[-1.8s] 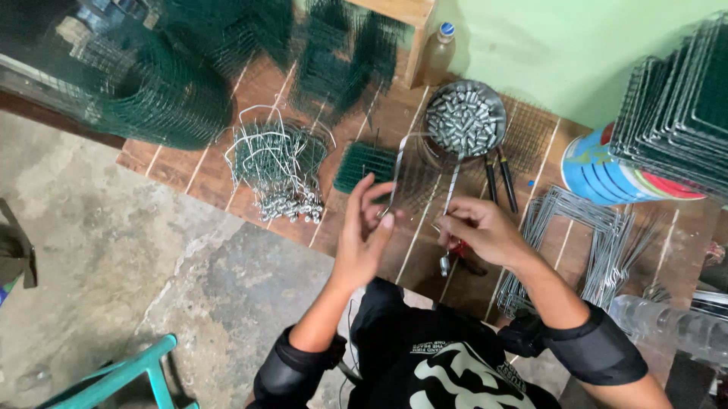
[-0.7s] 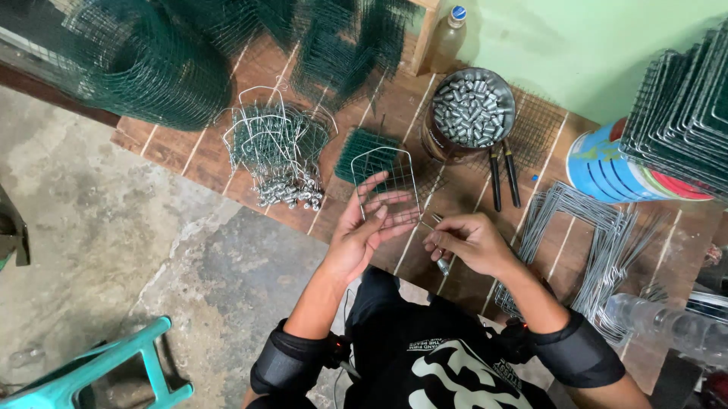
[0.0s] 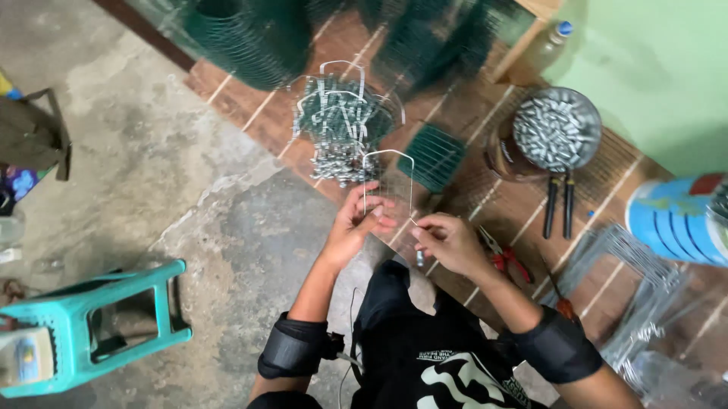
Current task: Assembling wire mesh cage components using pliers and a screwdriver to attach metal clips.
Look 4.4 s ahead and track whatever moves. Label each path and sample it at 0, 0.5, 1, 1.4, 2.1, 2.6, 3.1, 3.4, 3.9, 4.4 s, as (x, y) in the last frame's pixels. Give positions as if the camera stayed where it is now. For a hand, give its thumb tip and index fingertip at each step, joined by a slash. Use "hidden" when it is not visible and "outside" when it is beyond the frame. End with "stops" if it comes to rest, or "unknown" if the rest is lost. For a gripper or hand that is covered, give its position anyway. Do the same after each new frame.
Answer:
wire-framed mesh panel with metal weight: (388, 189) (342, 139) (340, 118) hidden hidden hidden hidden hidden hidden hidden
left hand: (379, 211)/(377, 184) (326, 169)/(321, 160) (319, 166)/(298, 156) (381, 205)/(378, 203) (430, 221)/(415, 216) (520, 298)/(525, 294) outside outside outside outside
right hand: (414, 233)/(413, 232) (369, 177)/(368, 176) (397, 212)/(395, 205) (442, 239)/(442, 235) (520, 299)/(520, 293) (602, 383)/(604, 391) outside outside outside outside

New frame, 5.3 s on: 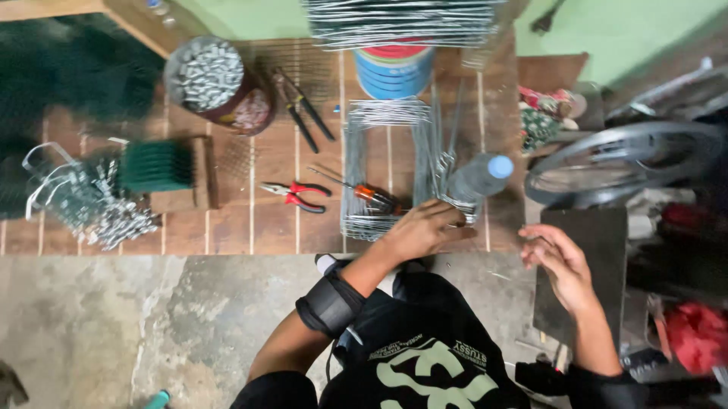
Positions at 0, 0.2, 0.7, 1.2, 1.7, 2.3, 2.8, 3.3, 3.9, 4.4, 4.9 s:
U-shaped bent wire frame: (483, 229) (447, 227) (302, 197) (241, 195) (202, 205) (109, 214) (90, 170) (96, 158) (82, 155) (64, 139) (78, 125)
small green mesh square: hidden hidden hidden hidden hidden (143, 152) (142, 148) (140, 148) (93, 142) (96, 136) (84, 133)
left hand: (457, 241)/(475, 233) (418, 232)/(429, 222) (273, 227)/(274, 220) (215, 234)/(212, 238) (185, 225)/(191, 214) (93, 213)/(118, 206) (70, 166)/(94, 163) (76, 153)/(99, 151) (61, 164)/(86, 157) (47, 150)/(43, 127) (59, 142)/(54, 140)
right hand: (541, 244)/(531, 227) (486, 258)/(480, 233) (329, 221)/(328, 217) (277, 208)/(277, 210) (235, 212)/(233, 213) (166, 171)/(164, 164) (158, 159)/(162, 151) (159, 155)/(159, 149) (117, 143)/(111, 135) (122, 128)/(116, 116) (122, 125)/(120, 118)

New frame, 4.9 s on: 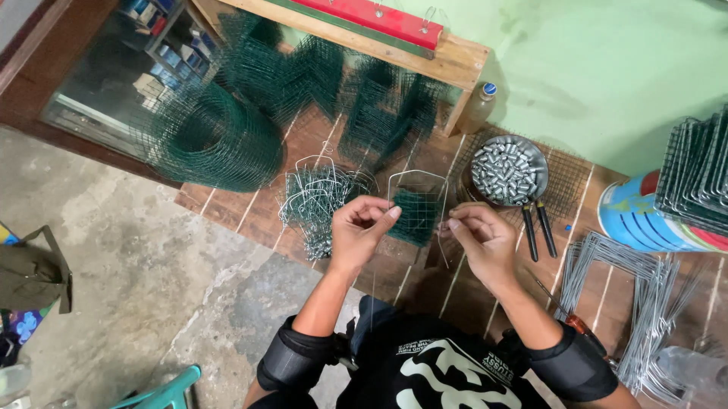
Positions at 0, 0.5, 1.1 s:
U-shaped bent wire frame: (416, 204) (425, 202) (451, 192)
small green mesh square: (417, 214) (426, 213) (449, 206)
left hand: (396, 213)/(391, 208) (407, 216)/(400, 206) (417, 227)/(425, 196)
right hand: (454, 223)/(454, 215) (455, 232)/(459, 219) (478, 222)/(483, 210)

